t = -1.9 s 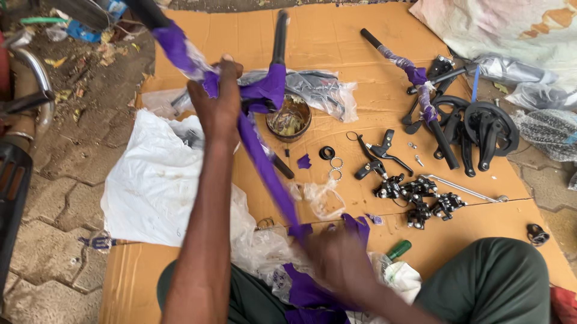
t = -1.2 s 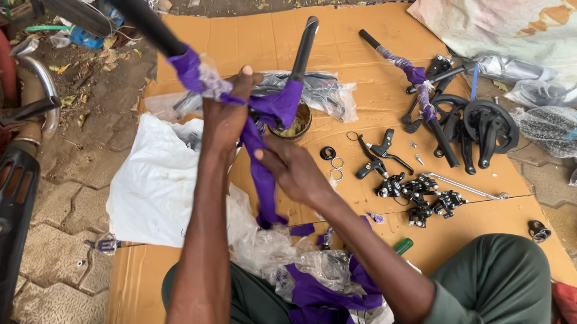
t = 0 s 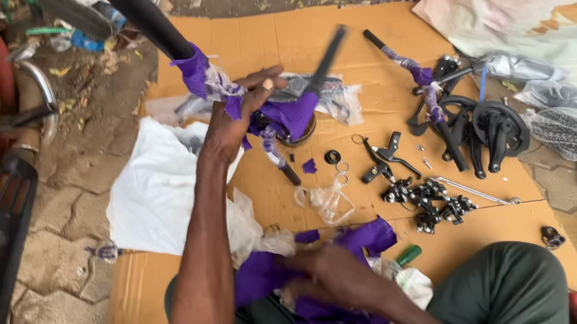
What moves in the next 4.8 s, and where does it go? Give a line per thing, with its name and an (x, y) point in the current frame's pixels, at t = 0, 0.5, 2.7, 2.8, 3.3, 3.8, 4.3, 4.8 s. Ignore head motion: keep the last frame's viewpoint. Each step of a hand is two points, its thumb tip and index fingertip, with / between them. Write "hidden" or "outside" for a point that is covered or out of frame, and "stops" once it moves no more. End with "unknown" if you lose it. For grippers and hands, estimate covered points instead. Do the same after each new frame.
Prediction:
black handlebar with purple wrapping: (252, 110) (253, 105) (118, 15) (121, 5) outside (111, 29) (154, 75) (155, 70)
long purple cloth strip: (293, 261) (183, 157) stops
short purple cloth strip: (292, 113) (260, 151) (308, 179) (258, 228) (271, 164) stops
left hand: (269, 87)/(279, 84) (265, 73)/(265, 107) outside/(170, 39) (155, 5)/(176, 25) (191, 5)/(196, 15) (176, 78)/(176, 73) (184, 121)/(174, 124) (164, 94)/(168, 91)
right hand: (298, 275)/(295, 263) (335, 151)/(324, 140) (288, 160)/(280, 149) (248, 224)/(237, 198) (313, 96)/(317, 71) (237, 65)/(240, 24) (249, 105)/(235, 77) (225, 105)/(246, 95)

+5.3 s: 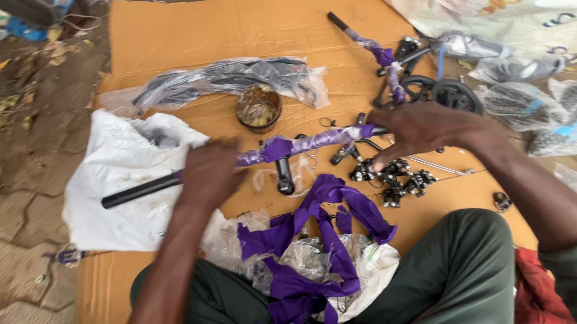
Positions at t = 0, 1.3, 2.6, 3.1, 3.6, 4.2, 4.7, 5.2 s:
black handlebar with purple wrapping: (277, 149) (407, 37) (389, 58) stops
bundle of purple cloth and clear plastic scraps: (311, 259) (312, 251) (313, 255) (299, 257) (285, 226) (282, 211) (281, 213) (282, 218)
small crumpled white sack: (377, 270) (377, 270) (377, 270) (377, 270) (340, 293) (374, 235) (462, 174) (464, 112)
left hand: (248, 169)/(239, 141) (298, 273)/(300, 247) (287, 262)/(270, 228) (306, 315)/(266, 221) (262, 219)/(263, 205) (264, 216)/(259, 196) (256, 219)/(256, 199) (257, 225)/(257, 205)
right hand: (368, 167)/(364, 133) (413, 78)/(425, 80) (328, 230)/(327, 193) (319, 246)/(314, 208) (344, 269)/(343, 260) (416, 229)/(413, 230) (474, 155)/(475, 131) unknown

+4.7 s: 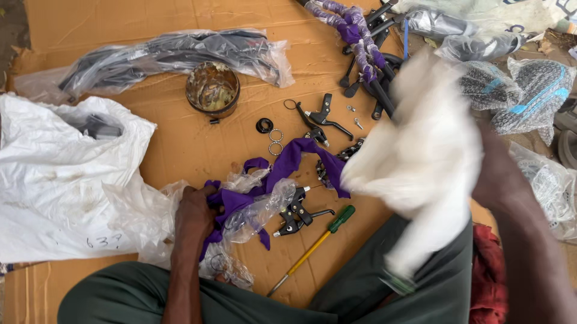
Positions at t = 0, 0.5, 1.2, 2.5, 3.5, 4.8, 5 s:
bundle of purple cloth and clear plastic scraps: (242, 202) (244, 204) (227, 211) (199, 244) stops
large white sack with handwritten number: (70, 180) (70, 180) (70, 180) (64, 185) (116, 147) (153, 153) (136, 140)
small crumpled white sack: (419, 157) (418, 106) (416, 41) stops
brown grease cup: (213, 90) (213, 90) (213, 90) (213, 90) (305, 41) (306, 52) (306, 52)
left hand: (215, 210)/(214, 189) (216, 216)/(215, 195) (219, 214)/(223, 196) (133, 166)/(129, 159) (179, 151)/(177, 138) (44, 129)/(53, 122) (46, 134)/(53, 127)

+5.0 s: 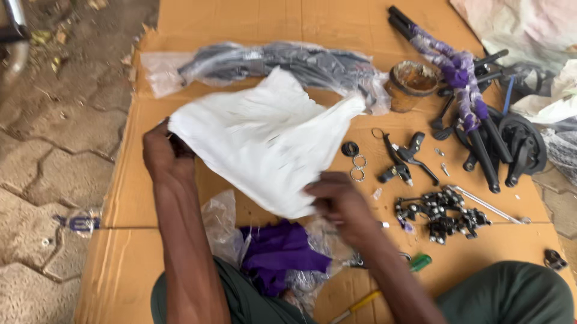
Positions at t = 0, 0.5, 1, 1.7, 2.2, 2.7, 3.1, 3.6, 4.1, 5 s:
bundle of purple cloth and clear plastic scraps: (281, 254) (281, 254) (281, 254) (281, 254) (284, 281) (288, 267) (283, 253) (308, 250) (315, 250) (377, 237)
large white sack with handwritten number: (269, 144) (308, 139) (370, 164) (259, 27) (258, 89) stops
left hand: (167, 113)/(173, 108) (146, 32)/(159, 34) (258, 12)/(272, 26) (214, 42)/(199, 31) (280, 295)/(249, 221) (272, 285)/(268, 226) (286, 257)/(277, 214) (287, 321)/(283, 227) (286, 256)/(295, 231) (294, 163)/(292, 141)
right hand: (310, 191)/(314, 194) outside/(573, 15) (423, 219)/(419, 193) (364, 225)/(364, 178) outside/(297, 248) outside/(292, 235) (265, 281)/(284, 211) (304, 261)/(309, 223) (323, 258)/(324, 225) (375, 241)/(372, 233)

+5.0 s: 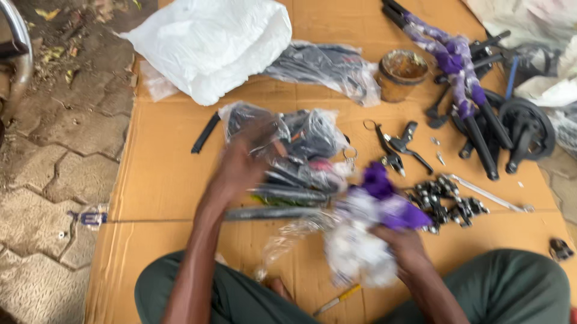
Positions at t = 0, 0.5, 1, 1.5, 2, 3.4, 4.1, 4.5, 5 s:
bundle of purple cloth and clear plastic scraps: (368, 225) (412, 226) (290, 139) (133, 124) (166, 148) hidden hidden hidden hidden
large white sack with handwritten number: (215, 45) (217, 36) (193, 126) (151, 128) (181, 135) (163, 145) (169, 137) stops
pair of black pedals with orange reflectors: (317, 133) (317, 133) (317, 133) (317, 133) (317, 133) (313, 133) (315, 182) (312, 190) (317, 188)
clear plastic pedal bag: (319, 131) (319, 131) (319, 131) (319, 131) (319, 131) (313, 130) (315, 177) (315, 173) (319, 172)
left hand: (278, 154)/(275, 133) (172, 59)/(175, 32) (221, 212)/(251, 152) (128, 154)/(72, 102) (176, 181)/(146, 135) (228, 141)/(207, 124) (300, 168)/(297, 157) (298, 166)/(296, 165) (317, 173)/(312, 178)
right hand: (367, 229)/(366, 222) (427, 238)/(412, 235) (286, 117)/(272, 108) (212, 128)/(184, 109) (291, 260)/(285, 232) (320, 119)/(324, 108) (305, 143)/(307, 136) (310, 183)/(311, 162) (326, 166)/(328, 161)

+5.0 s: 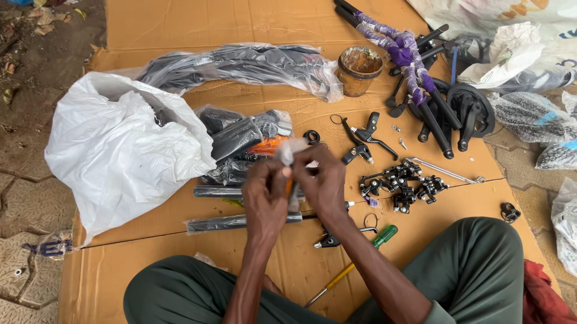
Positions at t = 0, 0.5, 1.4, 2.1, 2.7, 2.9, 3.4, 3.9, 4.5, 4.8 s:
pair of black pedals with orange reflectors: (292, 184) (282, 180) (288, 187) (266, 206) (262, 207) (271, 208) (272, 218) (303, 182) (454, 191) (531, 159)
clear plastic pedal bag: (292, 169) (282, 169) (285, 180) (271, 200) (265, 193) (271, 192) (259, 194) (293, 178) (217, 183) (245, 184)
left hand: (290, 170)/(286, 175) (251, 175)/(261, 170) (270, 167)/(265, 159) (245, 172)/(246, 165) (234, 160)/(244, 167) (241, 163)/(251, 173) (263, 173)/(269, 173) (277, 170)/(279, 160) (200, 170)/(199, 160) (217, 165)/(219, 158)
right hand: (298, 163)/(299, 157) (309, 146)/(300, 135) (306, 156)/(307, 157) (312, 179)/(314, 185) (279, 207)/(301, 181) (297, 191)/(294, 190) (288, 183)/(288, 178) (327, 184)/(310, 184) (459, 204)/(476, 180) (510, 164)/(529, 157)

